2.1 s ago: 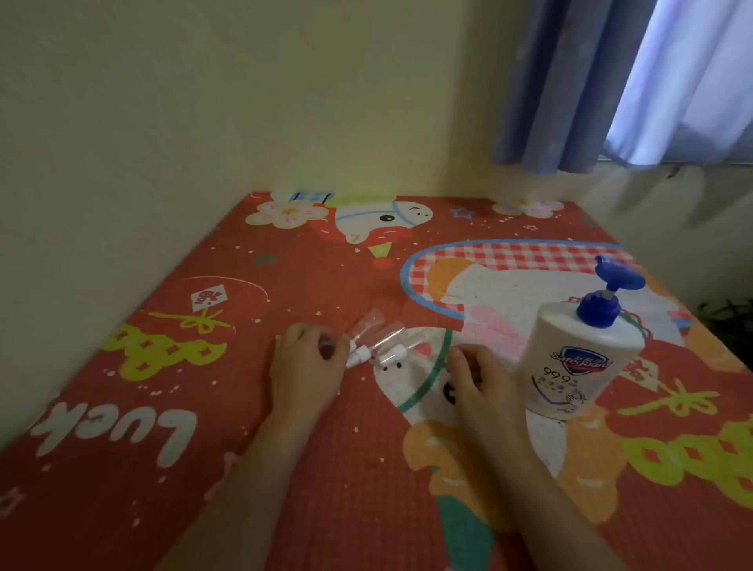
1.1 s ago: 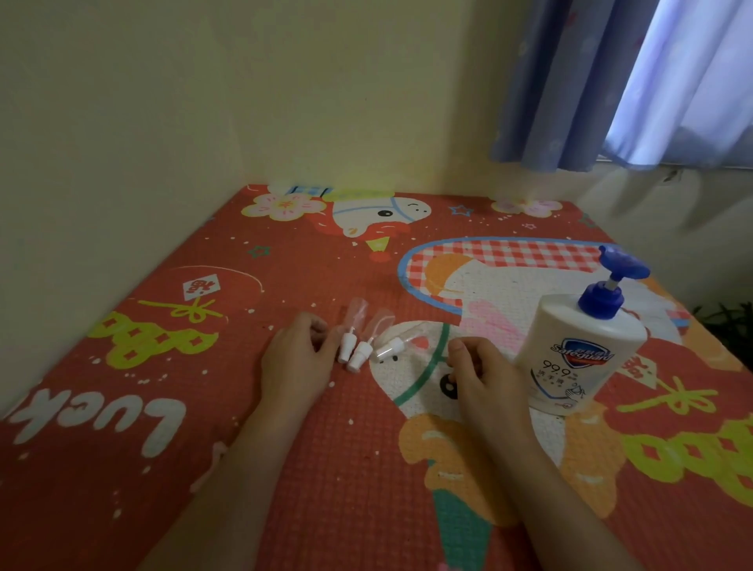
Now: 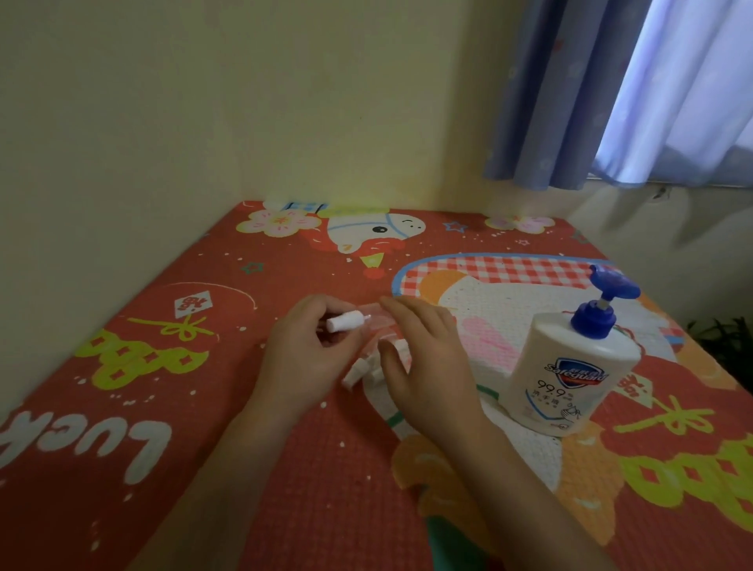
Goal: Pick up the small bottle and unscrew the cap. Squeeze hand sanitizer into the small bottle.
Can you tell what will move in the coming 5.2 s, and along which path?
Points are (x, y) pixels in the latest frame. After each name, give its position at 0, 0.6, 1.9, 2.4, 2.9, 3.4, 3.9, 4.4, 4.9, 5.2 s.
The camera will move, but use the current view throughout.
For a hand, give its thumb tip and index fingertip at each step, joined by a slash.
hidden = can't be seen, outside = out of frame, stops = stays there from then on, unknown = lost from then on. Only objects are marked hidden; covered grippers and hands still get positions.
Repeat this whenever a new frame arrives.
small clear plastic bottle: (376, 316) (363, 343) (369, 348) (367, 349) (366, 346) (364, 339) (326, 319) (311, 315) (332, 320) (379, 329)
white spray cap with dip tube: (345, 321) (373, 307) (405, 330) (406, 335) (406, 332) (419, 327) (395, 339) (328, 397) (342, 407) (342, 407)
left hand: (362, 327)/(358, 319) (382, 328)/(389, 306) (391, 350)/(386, 321) (386, 353)/(381, 323) (382, 354)/(379, 322) (373, 351)/(367, 319) (343, 318)/(332, 303) (330, 312)/(316, 299) (355, 323)/(342, 305) (401, 331)/(389, 316)
right hand: (387, 342)/(386, 302) (366, 344)/(368, 314) (395, 343)/(382, 310) (396, 343)/(385, 330) (386, 328)/(391, 335) (408, 334)/(404, 322) (391, 335)/(391, 332) (333, 402)/(347, 411) (359, 363)/(358, 367) (433, 338)/(425, 335)

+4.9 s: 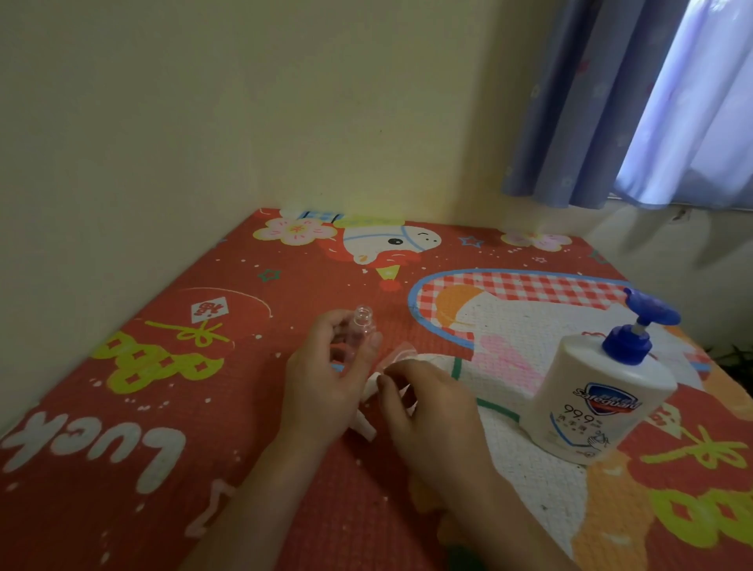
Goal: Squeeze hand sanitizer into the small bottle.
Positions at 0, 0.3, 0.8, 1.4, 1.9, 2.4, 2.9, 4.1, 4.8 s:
small clear plastic bottle: (355, 333) (404, 344) (510, 349) (516, 349) (446, 336) (440, 333) (451, 323) (459, 321) (450, 331)
white hand sanitizer bottle with blue pump: (599, 396) (599, 396) (599, 396) (598, 398) (510, 391) (496, 390) stops
left hand: (380, 337)/(367, 318) (427, 347)/(414, 331) (537, 359)/(525, 335) (542, 357)/(524, 334) (477, 333)/(460, 320) (459, 337)/(451, 320) (462, 321)/(467, 298) (477, 323)/(476, 295) (472, 331)/(469, 307)
right hand: (380, 378)/(378, 381) (460, 357)/(450, 352) (651, 354)/(646, 360) (627, 301)/(624, 305) (528, 294)/(523, 293) (513, 300)/(496, 286) (532, 284)/(509, 280) (509, 274)/(495, 297) (508, 287)/(486, 325)

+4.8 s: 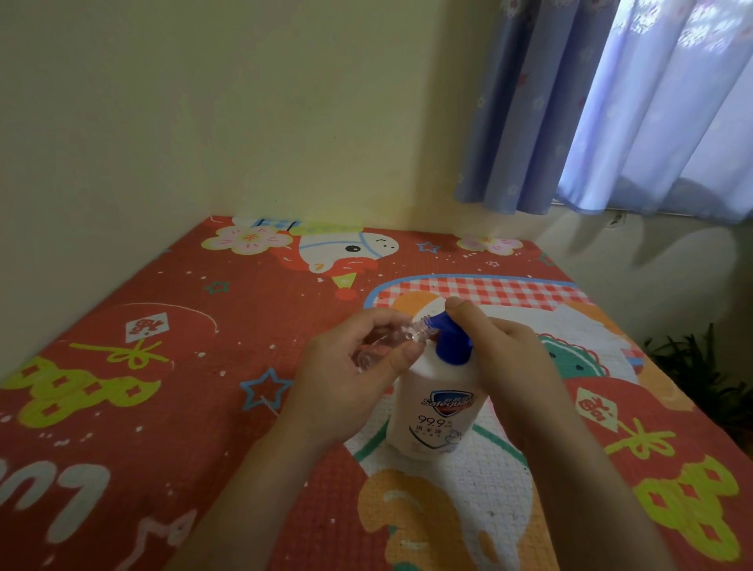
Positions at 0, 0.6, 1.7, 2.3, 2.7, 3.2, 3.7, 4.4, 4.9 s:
left hand: (413, 342)/(411, 318) (414, 335)/(412, 303) (413, 351)/(408, 318) (421, 340)/(411, 301) (419, 343)/(412, 303) (416, 347)/(411, 313) (421, 339)/(415, 300) (419, 344)/(413, 307) (416, 344)/(411, 307)
right hand: (447, 296)/(427, 335) (462, 277)/(432, 339) (449, 300)/(428, 334) (458, 285)/(428, 340) (450, 293)/(423, 331) (451, 301)/(432, 335) (469, 287)/(423, 339) (451, 297)/(432, 337) (452, 295)/(426, 339)

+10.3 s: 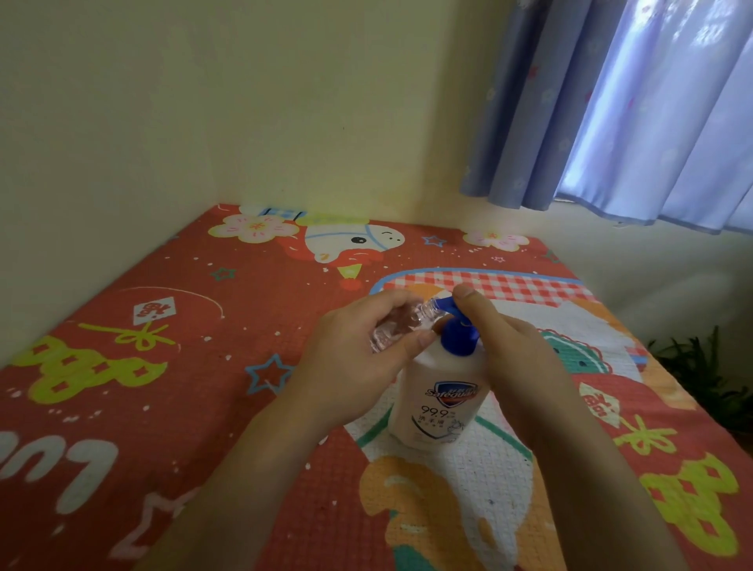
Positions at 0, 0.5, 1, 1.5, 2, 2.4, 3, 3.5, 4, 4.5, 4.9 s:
right hand: (463, 286)/(442, 322) (456, 292)/(434, 328) (472, 270)/(430, 309) (458, 287)/(433, 323) (456, 289)/(432, 327) (477, 272)/(423, 317) (458, 289)/(434, 325) (457, 288)/(432, 326) (468, 276)/(429, 321) (462, 287)/(443, 325) (457, 293)/(435, 325)

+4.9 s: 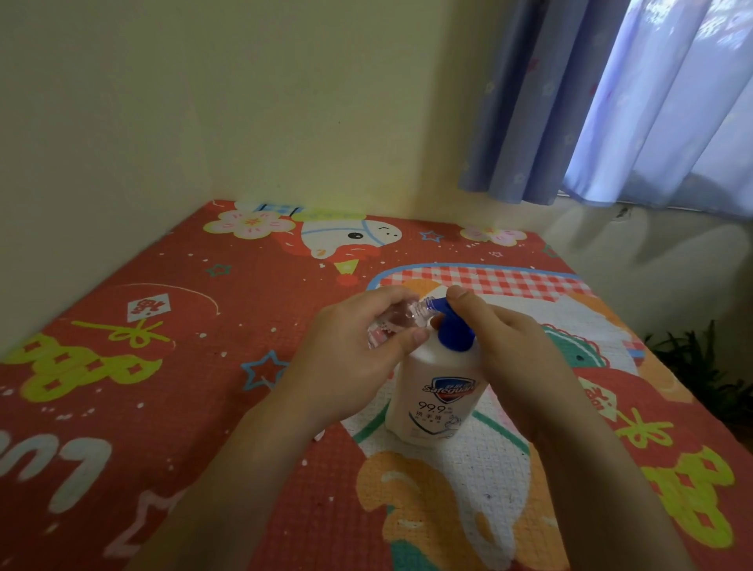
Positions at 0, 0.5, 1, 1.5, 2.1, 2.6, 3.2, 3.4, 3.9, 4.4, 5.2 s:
left hand: (419, 328)/(419, 294) (427, 322)/(423, 286) (425, 326)/(422, 292) (421, 330)/(422, 298) (424, 329)/(425, 286) (420, 330)/(422, 290) (421, 330)/(419, 289) (426, 321)/(422, 279) (428, 319)/(418, 283) (426, 328)/(418, 301) (430, 320)/(424, 290)
right hand: (454, 288)/(432, 320) (471, 263)/(427, 303) (455, 279)/(431, 321) (453, 286)/(429, 320) (465, 267)/(427, 325) (453, 283)/(427, 324) (452, 284)/(427, 323) (472, 268)/(424, 322) (465, 268)/(428, 327) (453, 284)/(429, 322) (468, 269)/(426, 327)

